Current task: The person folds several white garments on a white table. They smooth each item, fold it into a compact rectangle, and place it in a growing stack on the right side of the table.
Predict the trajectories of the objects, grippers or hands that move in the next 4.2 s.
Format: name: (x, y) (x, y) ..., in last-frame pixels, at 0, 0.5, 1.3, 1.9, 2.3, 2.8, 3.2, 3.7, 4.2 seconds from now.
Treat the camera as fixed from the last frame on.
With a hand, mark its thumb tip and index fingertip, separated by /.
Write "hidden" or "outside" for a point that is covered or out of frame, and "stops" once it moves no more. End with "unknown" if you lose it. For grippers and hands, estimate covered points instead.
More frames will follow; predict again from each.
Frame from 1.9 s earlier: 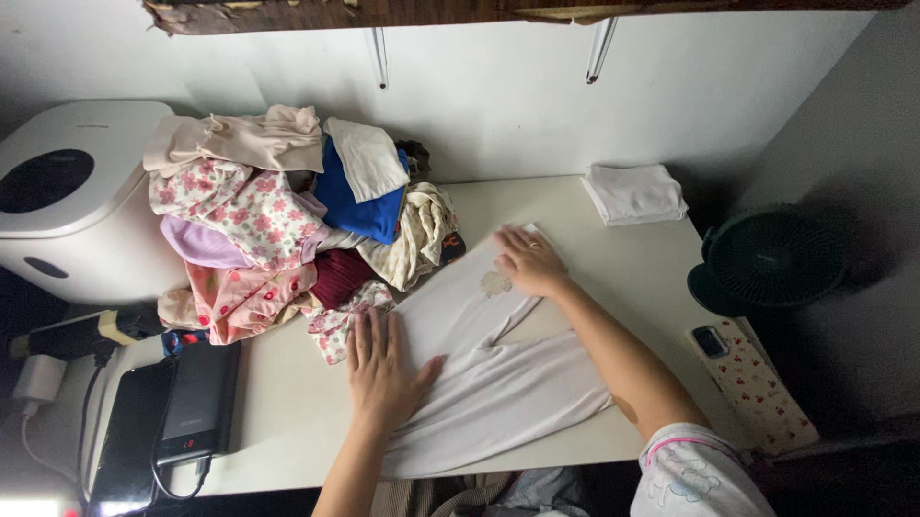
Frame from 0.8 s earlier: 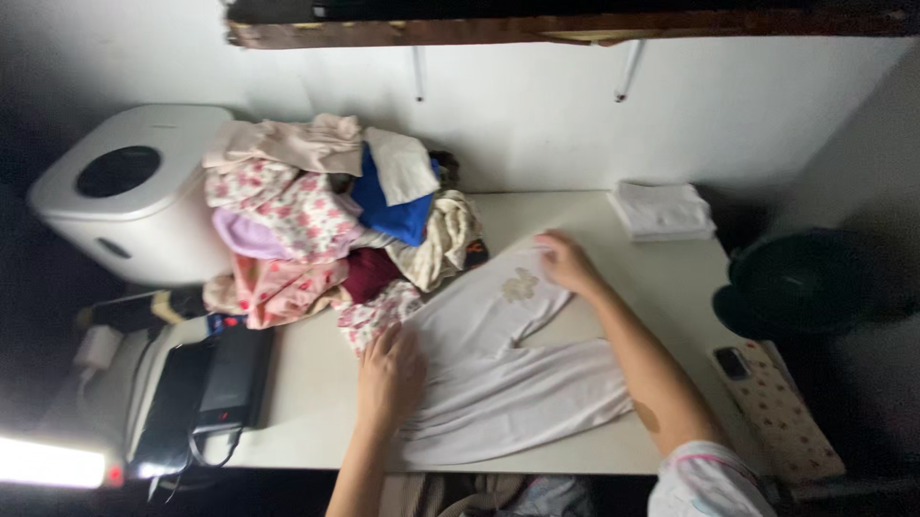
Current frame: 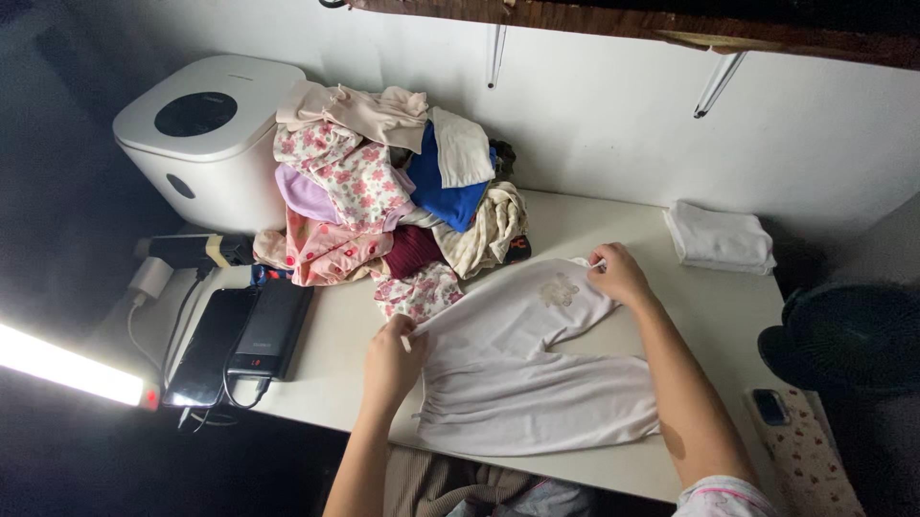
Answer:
white baby pants: (525, 362) (513, 339) (514, 351) (511, 349) (509, 350) stops
left hand: (425, 333)/(413, 325) (416, 337)/(407, 338) (423, 358)/(407, 337) (416, 360)/(403, 334) (415, 377)/(400, 323) (418, 383)/(395, 318) (462, 362)/(436, 313) (488, 378)/(448, 320) (490, 386)/(442, 322)
right hand: (591, 272)/(595, 258) (641, 271)/(637, 261) (604, 313)/(607, 299) (618, 344)/(597, 309) (620, 353)/(604, 314) (623, 358)/(606, 307) (557, 331)/(561, 287) (549, 344)/(557, 306) (504, 340)/(508, 297)

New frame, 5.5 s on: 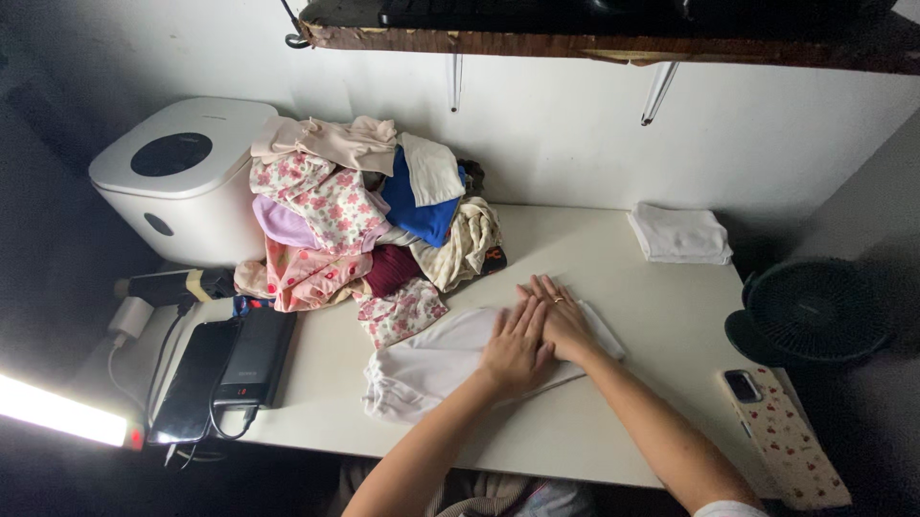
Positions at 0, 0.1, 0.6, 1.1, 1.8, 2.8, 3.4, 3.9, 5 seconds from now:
left hand: (552, 346)/(540, 301) (542, 352)/(528, 307) (448, 357)/(426, 320) (535, 359)/(520, 313) (464, 370)/(430, 329) (465, 370)/(430, 329) (463, 373)/(431, 329) (463, 370)/(430, 329) (404, 378)/(387, 363)
right hand: (529, 322)/(520, 284) (529, 314)/(520, 283) (524, 313)/(518, 288) (528, 313)/(522, 287) (536, 287)/(531, 263) (548, 300)/(544, 270) (461, 376)/(459, 333) (539, 293)/(545, 266) (534, 300)/(534, 270)

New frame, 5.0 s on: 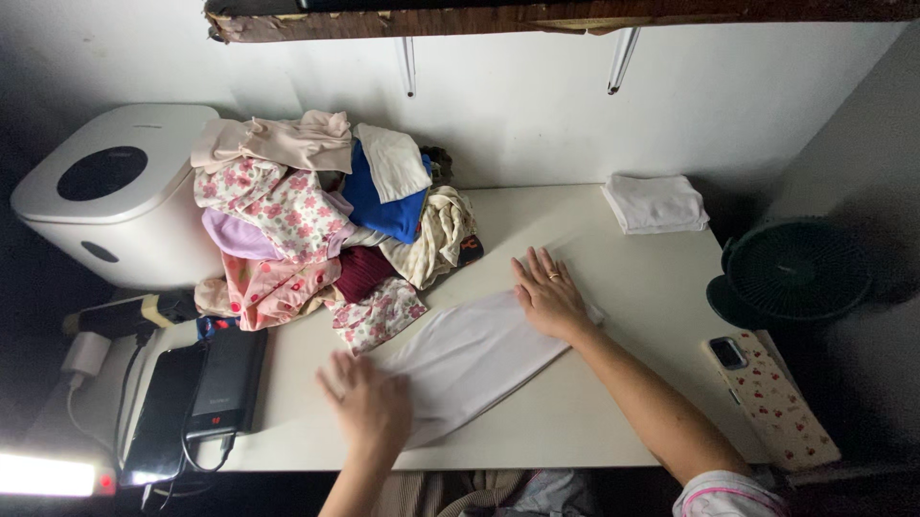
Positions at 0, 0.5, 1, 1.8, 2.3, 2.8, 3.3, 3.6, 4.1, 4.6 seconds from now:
left hand: (394, 386)/(375, 372) (518, 339)/(498, 296) (453, 373)/(406, 332) (452, 373)/(407, 332) (449, 372)/(409, 330) (449, 373)/(408, 335) (484, 338)/(453, 305) (533, 325)/(505, 283) (431, 362)/(404, 327) (532, 356)/(510, 310)
right hand: (519, 289)/(516, 258) (521, 291)/(518, 260) (509, 302)/(508, 268) (516, 291)/(512, 262) (449, 363)/(436, 327) (490, 314)/(483, 280) (505, 301)/(501, 271) (510, 303)/(505, 271) stops

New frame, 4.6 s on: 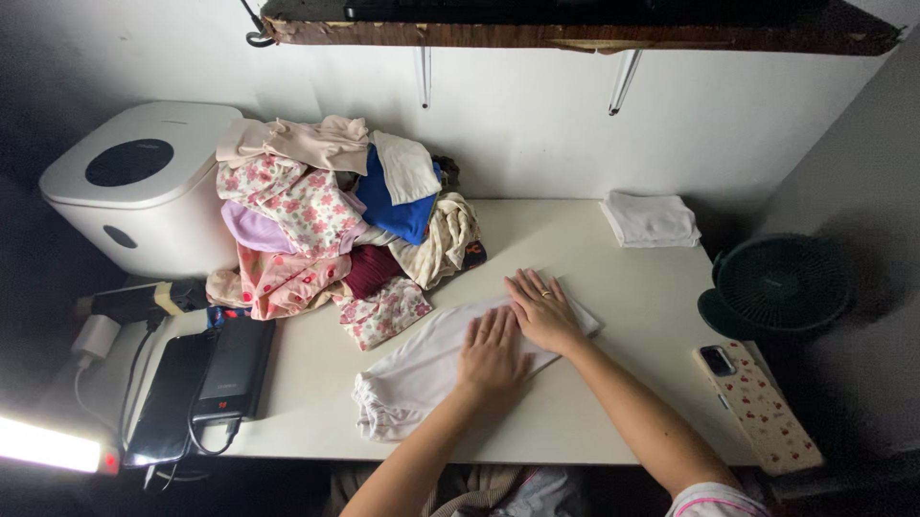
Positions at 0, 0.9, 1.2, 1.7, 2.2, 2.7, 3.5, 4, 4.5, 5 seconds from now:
white baby pants: (471, 355) (459, 366) (473, 354) (508, 341) (503, 344) (505, 341) (506, 340) (507, 335) stops
left hand: (527, 356)/(508, 312) (376, 395)/(348, 386) (395, 353)/(385, 333) (506, 346)/(486, 313) (466, 331)/(441, 299) (486, 338)/(477, 297) (500, 409)/(487, 353) (485, 329)/(467, 292) (489, 338)/(476, 301) (495, 366)/(471, 322)
right hand: (515, 305)/(509, 276) (507, 308)/(501, 281) (509, 308)/(503, 282) (513, 299)/(508, 278) (485, 338)/(476, 305) (489, 336)/(482, 301) stops

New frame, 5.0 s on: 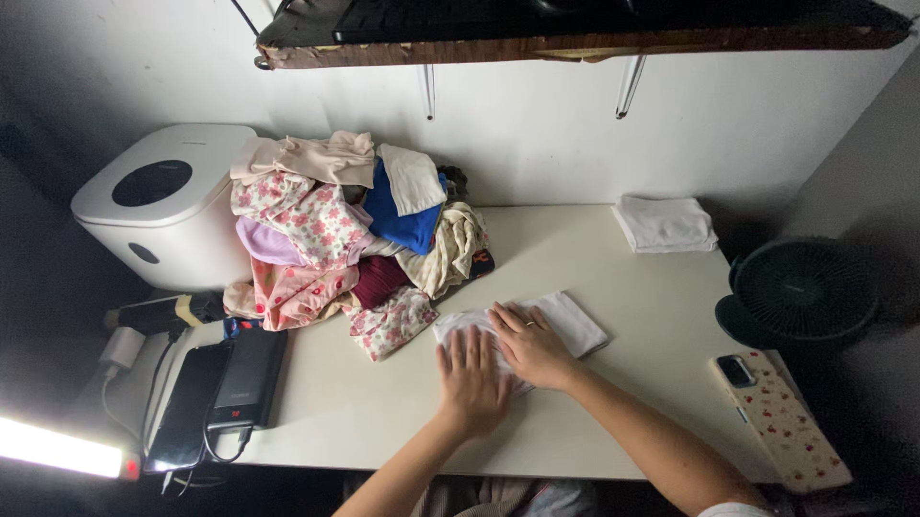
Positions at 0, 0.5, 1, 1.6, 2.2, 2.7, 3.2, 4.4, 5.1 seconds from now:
white baby pants: (519, 345) (522, 348) (519, 347) (522, 341) (506, 314) (513, 322) (522, 311) (517, 319) (515, 324)
left hand: (505, 378)/(480, 334) (483, 312)/(460, 288) (487, 358)/(481, 320) (467, 332)/(457, 328) (475, 320)/(451, 299) (507, 328)/(470, 298) (510, 320)/(496, 285) (506, 298)/(495, 270) (520, 324)/(505, 290)
right hand: (501, 344)/(494, 314) (504, 344)/(498, 312) (500, 338)/(494, 304) (469, 423)/(477, 331) (524, 309)/(511, 300) (533, 309)/(523, 307) (568, 286)/(568, 265) (530, 314)/(527, 287) (529, 320)/(527, 289)

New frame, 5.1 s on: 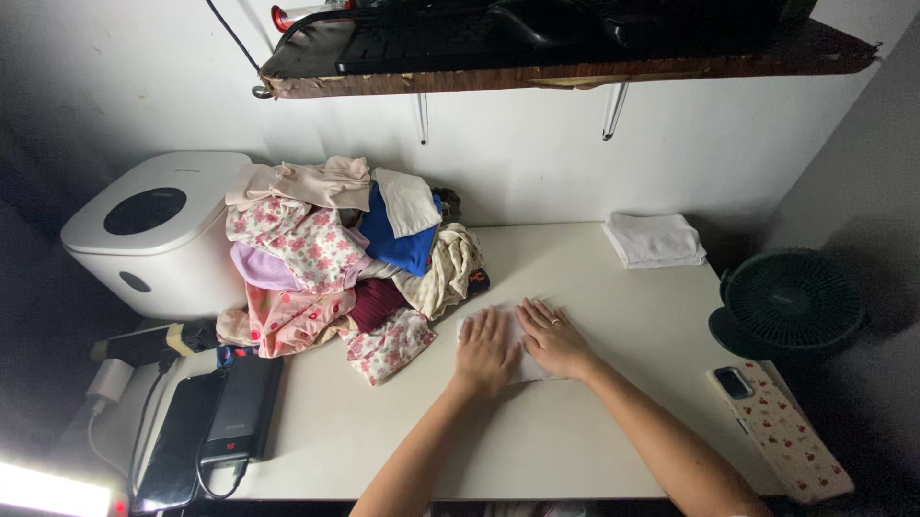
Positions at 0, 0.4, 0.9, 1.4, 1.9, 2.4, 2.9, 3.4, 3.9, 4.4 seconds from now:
white baby pants: (512, 342) (510, 345) (510, 344) (513, 346) (516, 348) (517, 346) (513, 325) (637, 197) (648, 235) (660, 239)
left hand: (518, 341)/(502, 308) (485, 332)/(456, 303) (485, 336)/(457, 306) (525, 366)/(516, 326) (496, 340)/(469, 310) (487, 341)/(459, 314) (493, 340)/(454, 309) (500, 348)/(469, 316) stops
right hand: (525, 338)/(522, 307) (526, 334)/(527, 307) (502, 349)/(497, 318) (519, 332)/(514, 302) (526, 329)/(522, 306) (540, 334)/(556, 319) (527, 331)/(551, 287) (650, 215)/(682, 192) (663, 229)/(693, 218) (598, 254)/(638, 214)

